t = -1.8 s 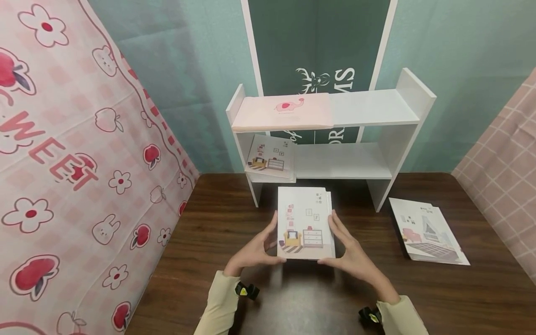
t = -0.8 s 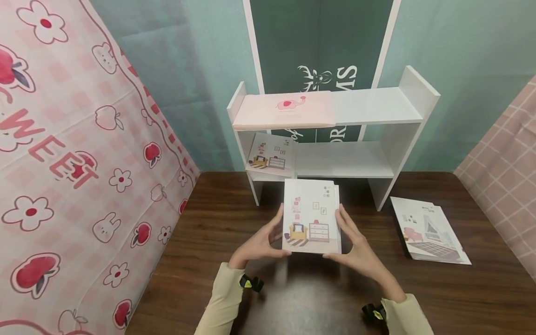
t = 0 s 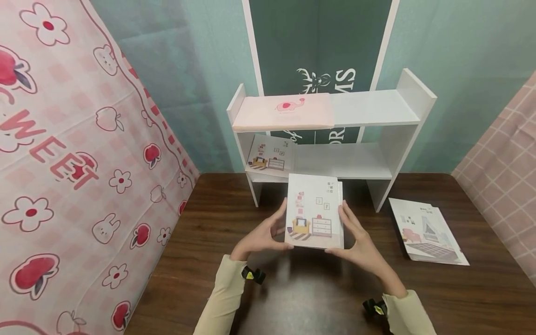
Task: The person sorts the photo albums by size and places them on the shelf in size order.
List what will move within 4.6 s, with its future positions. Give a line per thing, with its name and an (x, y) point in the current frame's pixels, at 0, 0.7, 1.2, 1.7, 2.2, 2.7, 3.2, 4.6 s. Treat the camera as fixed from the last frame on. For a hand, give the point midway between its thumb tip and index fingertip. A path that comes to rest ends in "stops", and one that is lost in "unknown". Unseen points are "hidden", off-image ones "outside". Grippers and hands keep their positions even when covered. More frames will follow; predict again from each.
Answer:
white photo album with yellow armchair cover: (313, 211) (317, 205) (316, 200) (318, 196) (319, 194) (319, 191) (318, 188) (316, 178)
left hand: (295, 223) (299, 217) (297, 212) (299, 208) (300, 205) (301, 202) (300, 199) (299, 192)
right hand: (340, 232) (344, 225) (343, 220) (345, 215) (347, 211) (346, 208) (346, 204) (342, 193)

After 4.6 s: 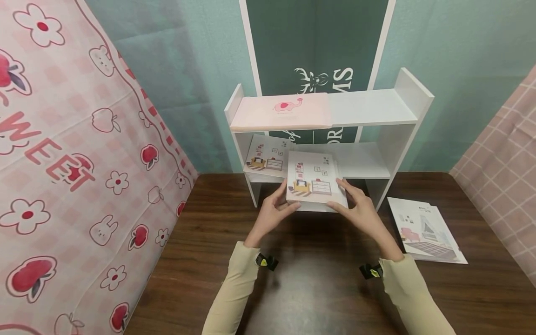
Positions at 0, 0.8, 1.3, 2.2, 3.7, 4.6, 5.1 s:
white photo album with yellow armchair cover: (314, 178) (315, 175) (315, 172) (313, 169) (311, 166) stops

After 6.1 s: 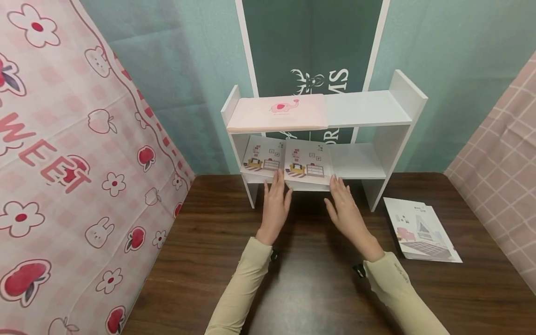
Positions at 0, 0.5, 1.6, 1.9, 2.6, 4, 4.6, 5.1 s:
right hand: (335, 189) (334, 188) (333, 186) (332, 185) (332, 187) (338, 193) (342, 200) (346, 205)

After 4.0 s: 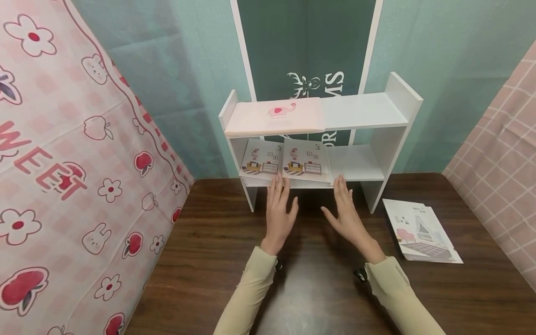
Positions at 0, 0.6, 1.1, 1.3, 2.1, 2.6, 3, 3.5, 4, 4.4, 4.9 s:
left hand: (297, 189) (309, 199) (319, 206) (322, 208) (334, 217) (341, 222) (347, 227) (355, 234) (361, 239) (367, 243) (374, 246)
right hand: (336, 195) (340, 202) (345, 208) (347, 208) (360, 210) (367, 212) (372, 216) (382, 220) (390, 224) (400, 228) (412, 232)

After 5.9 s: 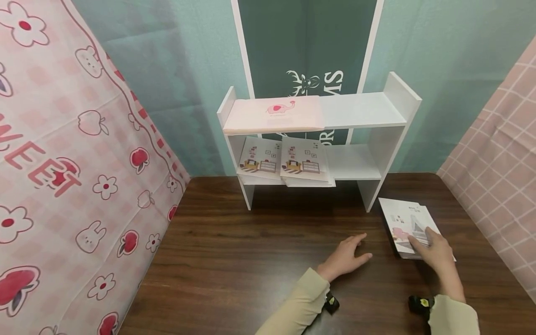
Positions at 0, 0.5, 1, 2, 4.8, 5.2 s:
white photo album with pink armchair cover and red spine: (415, 228) (415, 228) (414, 228) (410, 229) (407, 233) (405, 234)
left hand: (377, 247) (384, 249) (392, 252) (401, 253) (400, 250) (395, 248)

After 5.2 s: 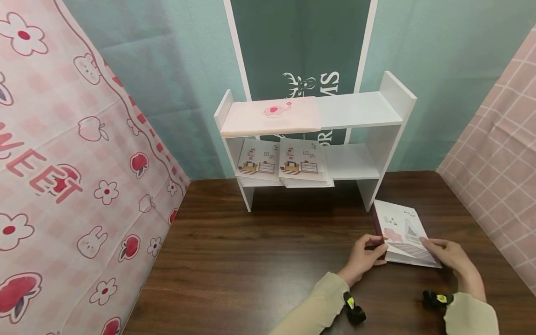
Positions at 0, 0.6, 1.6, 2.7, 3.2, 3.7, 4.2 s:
white photo album with pink armchair cover and red spine: (405, 233) (403, 235) (407, 233) (402, 231) (399, 229) (395, 227) (390, 225)
left hand: (395, 246) (392, 248) (392, 249) (385, 247) (382, 246) (378, 245) (373, 243)
right hand: (437, 242) (439, 247) (445, 248) (439, 246) (436, 242) (430, 241) (425, 237)

